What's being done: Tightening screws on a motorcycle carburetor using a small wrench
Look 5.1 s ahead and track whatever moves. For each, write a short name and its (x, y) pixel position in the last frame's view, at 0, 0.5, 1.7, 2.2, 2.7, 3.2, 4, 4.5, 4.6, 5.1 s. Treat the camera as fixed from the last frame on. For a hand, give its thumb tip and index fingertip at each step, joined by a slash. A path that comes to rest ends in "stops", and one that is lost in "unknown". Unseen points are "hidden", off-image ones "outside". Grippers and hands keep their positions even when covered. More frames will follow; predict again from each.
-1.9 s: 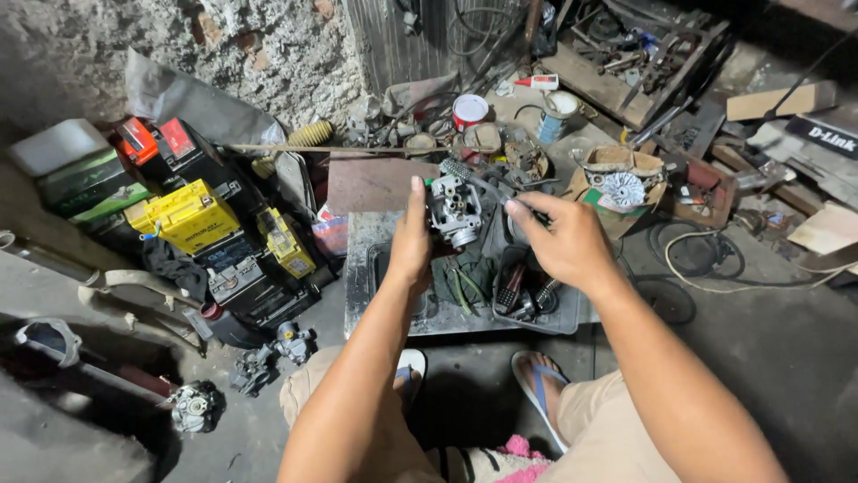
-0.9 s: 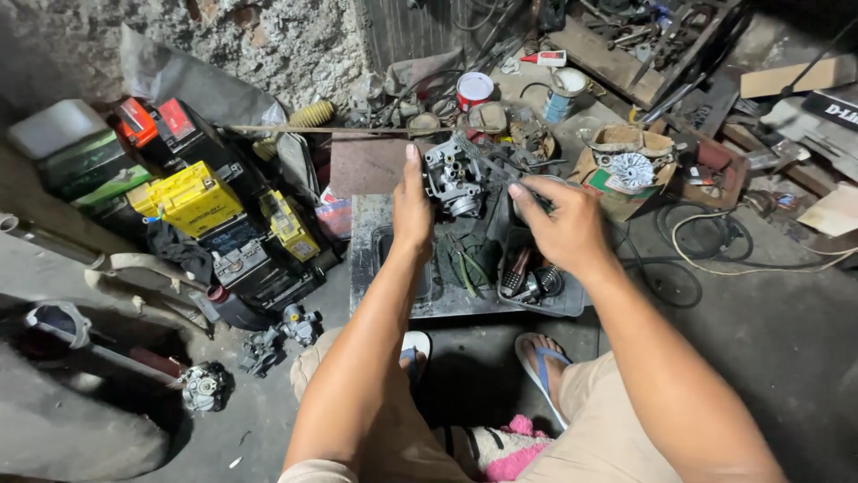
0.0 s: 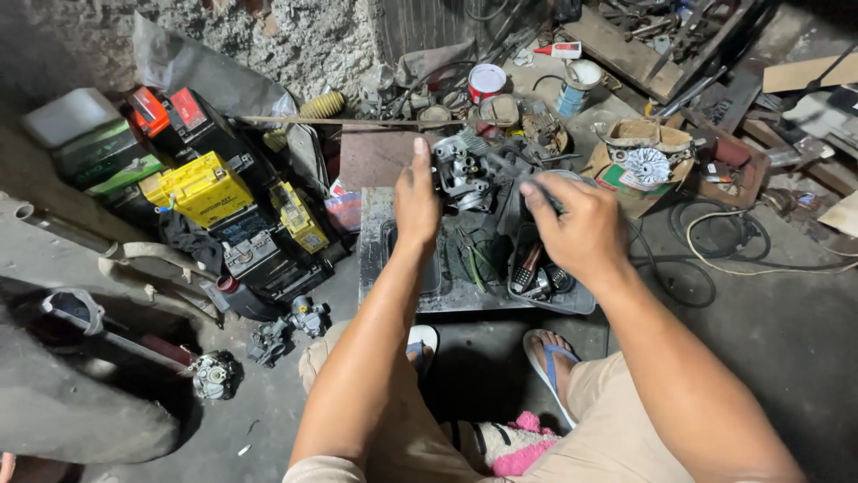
grey and green toothbrush: (528, 181) (524, 179) (528, 183) (524, 189) (525, 191) (522, 191) stops
left hand: (422, 142)/(420, 166) (416, 152)/(405, 171) (440, 158)/(416, 171) (439, 160)/(416, 170) (440, 162)/(420, 171) (435, 164)/(416, 171) (445, 165)/(424, 171) (441, 163)/(422, 173) (441, 163)/(420, 174) (434, 160)/(412, 176)
right hand: (529, 190)/(533, 183) (537, 197)/(538, 192) (542, 201)/(546, 193) (543, 212)/(547, 204) (544, 213)/(550, 201) (543, 215)/(545, 210) (536, 214)/(540, 204) (528, 217)/(536, 206) (530, 221)/(538, 210) (536, 216)/(542, 206)

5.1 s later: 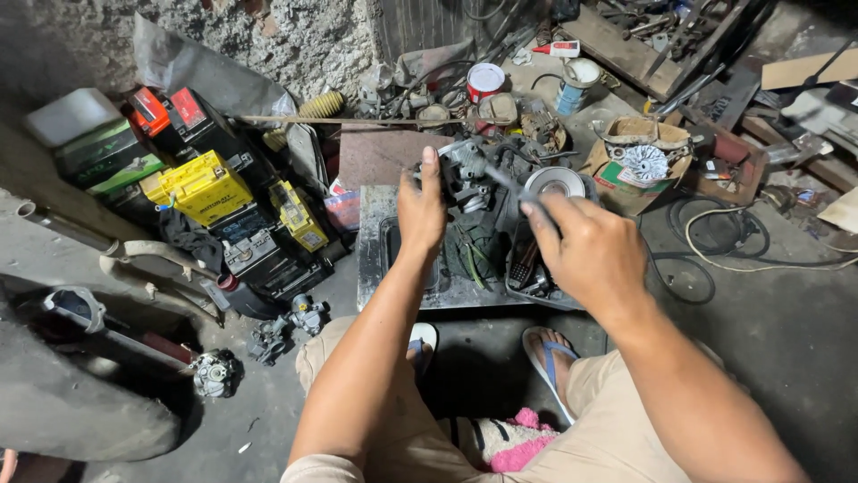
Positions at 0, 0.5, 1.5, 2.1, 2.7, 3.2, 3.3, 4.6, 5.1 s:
silver metal carburetor: (459, 176) (463, 179) (460, 179) (455, 174) (439, 173) (452, 174) stops
grey and green toothbrush: (513, 186) (522, 184) (521, 179) (518, 192) (531, 181) (521, 200) (525, 191) (500, 216) (498, 208)
left hand: (430, 156)/(410, 173) (435, 160)/(411, 172) (405, 150)/(439, 165) (413, 160)/(426, 177) (387, 147)/(425, 160) (415, 159)/(408, 164) (411, 160)/(412, 170) (428, 157)/(407, 168) (397, 150)/(435, 168)
right hand: (531, 211)/(537, 201) (537, 207)/(544, 198) (536, 202)/(539, 193) (536, 215)/(541, 204) (555, 212)/(557, 197) (540, 222)/(545, 219) (548, 216)/(554, 212) (517, 236)/(517, 228) (517, 231)/(523, 224)

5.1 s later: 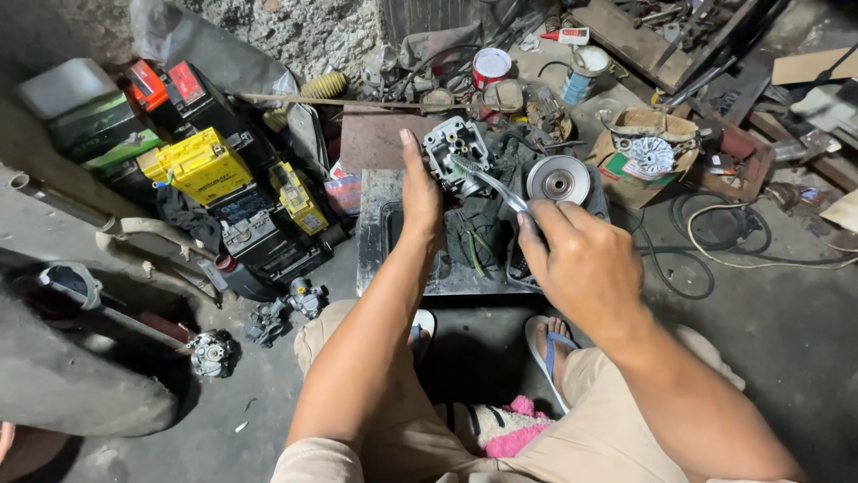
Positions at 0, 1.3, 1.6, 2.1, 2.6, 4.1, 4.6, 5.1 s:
silver metal carburetor: (457, 157) (441, 151) (446, 152) (437, 153) (441, 152) (428, 148) stops
grey and green toothbrush: (505, 193) (528, 166) (521, 175) (506, 187) (484, 205) (503, 181) (499, 183) (492, 191)
left hand: (404, 131)/(441, 152) (382, 121)/(429, 142) (392, 133)/(426, 148) (376, 128)/(430, 143) (386, 132)/(432, 145) (384, 129)/(434, 146) (391, 133)/(436, 151) (385, 139)/(441, 147)
right hand: (524, 218)/(531, 211) (551, 194)/(549, 182) (542, 202)/(546, 184) (526, 209)/(528, 200) (501, 225)/(508, 219) (515, 202)/(517, 196) (512, 204)/(515, 196) (514, 208)/(518, 205)

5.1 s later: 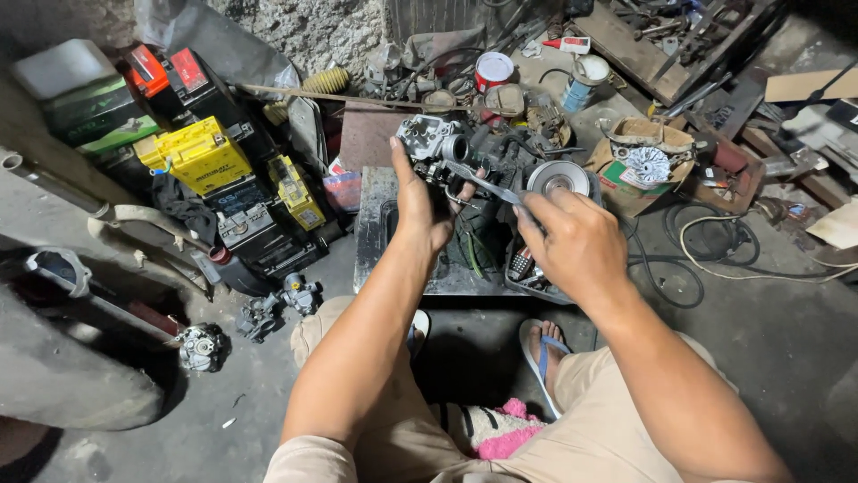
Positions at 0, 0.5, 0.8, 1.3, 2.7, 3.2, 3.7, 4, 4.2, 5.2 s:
grey and green toothbrush: (499, 192) (497, 190) (498, 189) (495, 189) (492, 195) (497, 198) (534, 156) (515, 174) (513, 174) (529, 165)
left hand: (394, 135)/(447, 146) (402, 141)/(453, 149) (399, 135)/(450, 147) (394, 134)/(451, 145) (390, 135)/(445, 144) (397, 133)/(449, 142) (380, 136)/(463, 146) (394, 139)/(463, 154) (393, 138)/(459, 151) (399, 137)/(461, 159)
right hand: (520, 210)/(524, 207) (516, 215)/(520, 207) (518, 208)/(520, 205) (513, 211)/(516, 204) (512, 217)/(510, 212) (513, 218)/(512, 209) (559, 179)/(552, 170) (538, 195)/(534, 185) (542, 201)/(544, 192) (552, 193)/(555, 184)

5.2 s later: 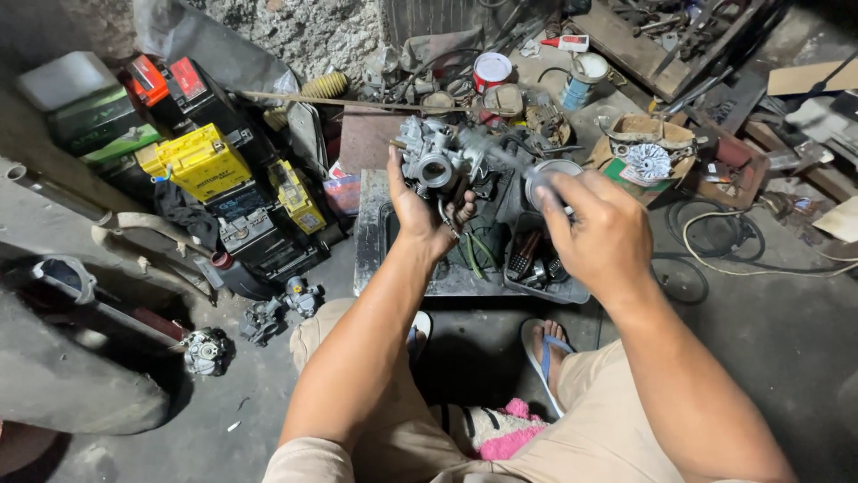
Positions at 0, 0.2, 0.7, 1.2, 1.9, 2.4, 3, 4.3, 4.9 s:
grey and green toothbrush: (519, 165) (513, 167) (532, 153) (531, 175) (520, 179) (544, 159) (530, 182) (545, 167) (549, 166)
left hand: (391, 140)/(454, 160) (391, 136)/(456, 156) (372, 135)/(402, 133) (391, 143)/(398, 140) (401, 145)/(415, 139) (399, 145)/(418, 144) (397, 138)/(425, 142) (405, 139)/(435, 156) (396, 143)/(424, 148)
right hand: (542, 192)/(545, 183) (538, 189)/(533, 178) (557, 185)/(558, 173) (564, 204)/(566, 196) (546, 203)/(550, 195) (571, 185)/(573, 180) (557, 204)/(564, 198) (571, 193)/(572, 186) (575, 193)/(580, 187)

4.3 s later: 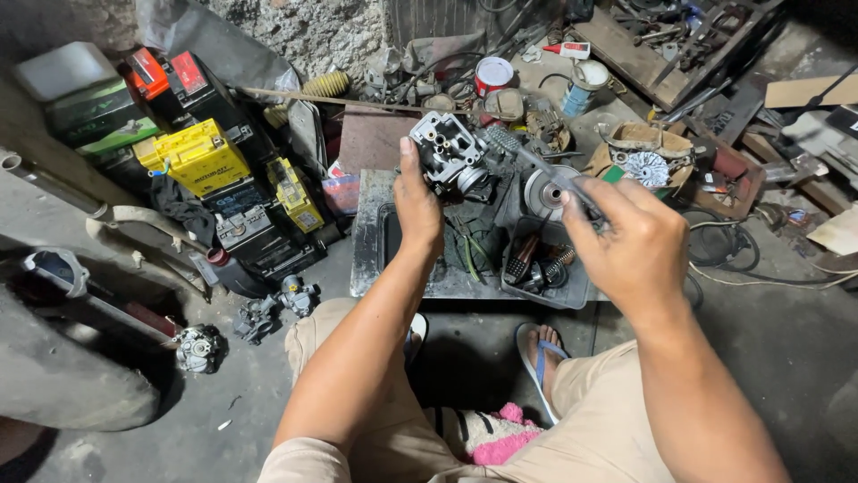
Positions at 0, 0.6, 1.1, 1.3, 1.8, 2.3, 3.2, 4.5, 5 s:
silver metal carburetor: (449, 153) (449, 156) (449, 158) (451, 158) (460, 162) (472, 165) (477, 168) (488, 173) (481, 179)
grey and green toothbrush: (547, 170) (551, 169) (549, 162) (547, 163) (539, 168) (540, 168) (550, 176) (572, 193) (567, 191)
left hand: (407, 139)/(436, 156) (398, 142)/(425, 148) (400, 147)/(418, 139) (399, 156)/(422, 152) (398, 154)/(449, 157) (413, 159)/(449, 163) (425, 161)/(436, 171) (468, 176)/(440, 170) (496, 191)/(442, 179)
right hand: (573, 197)/(573, 190) (576, 197)/(582, 192) (574, 190)/(574, 187) (570, 190)/(571, 187) (560, 191)/(562, 182) (558, 194)/(563, 183) (576, 193)/(577, 190) (592, 216)/(599, 213) (588, 213)/(594, 215)

